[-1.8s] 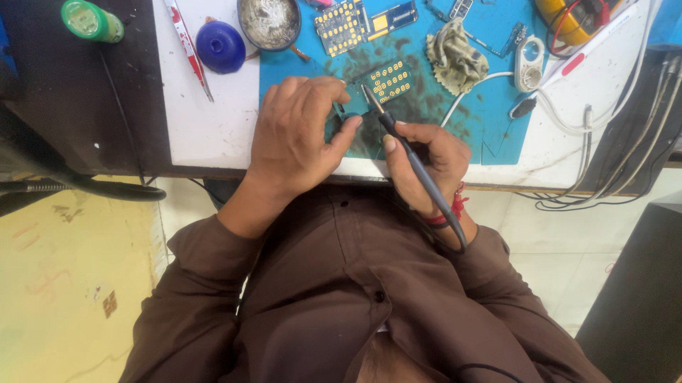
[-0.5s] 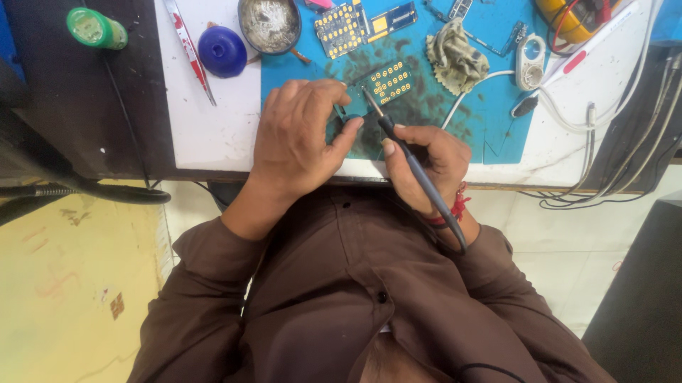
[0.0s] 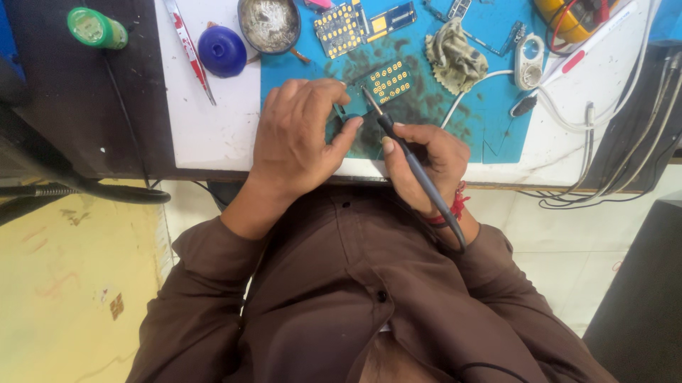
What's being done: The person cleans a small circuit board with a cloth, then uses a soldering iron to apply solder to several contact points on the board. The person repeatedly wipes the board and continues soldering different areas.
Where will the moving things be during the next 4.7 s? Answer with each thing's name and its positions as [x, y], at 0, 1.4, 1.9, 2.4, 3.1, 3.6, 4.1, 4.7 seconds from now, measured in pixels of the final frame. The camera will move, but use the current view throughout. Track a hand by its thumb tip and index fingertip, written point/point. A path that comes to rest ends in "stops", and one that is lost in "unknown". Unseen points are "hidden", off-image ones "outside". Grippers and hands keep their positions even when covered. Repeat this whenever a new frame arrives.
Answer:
right hand: [389, 139]/[400, 128] [388, 139]/[399, 129] [392, 141]/[402, 133] [395, 143]/[403, 136] stops

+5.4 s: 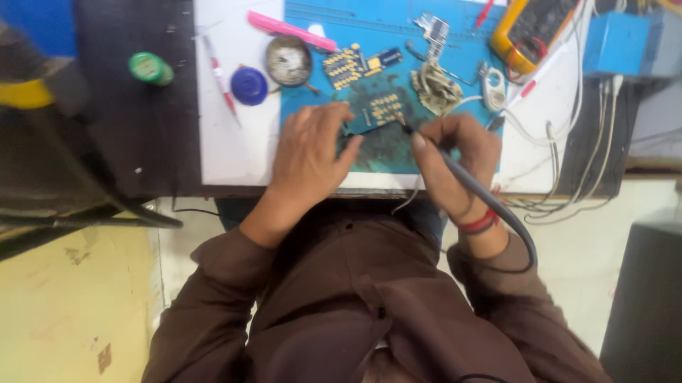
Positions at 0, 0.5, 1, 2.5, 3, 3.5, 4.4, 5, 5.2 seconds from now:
crumpled stained cloth: [436, 88] [436, 88] [436, 88] [386, 142] [385, 108] [395, 135] [378, 118] [367, 107] [378, 100]
green circuit board with gold pads: [372, 114] [368, 108] [368, 108] [373, 118] [358, 123] [367, 119] stops
left hand: [359, 140]/[348, 110] [269, 164]/[264, 146] [349, 182]/[342, 167] [364, 143]/[354, 107] stops

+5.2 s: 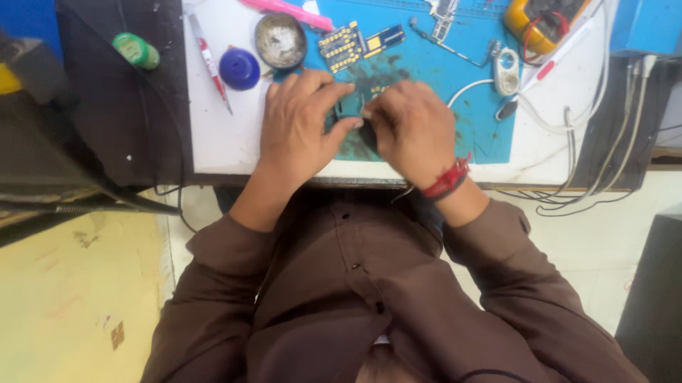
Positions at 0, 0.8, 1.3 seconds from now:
crumpled stained cloth: [372, 79] [420, 44] [457, 18]
right hand: [365, 97]/[372, 99] [359, 93]/[364, 92] [469, 71]/[477, 56]

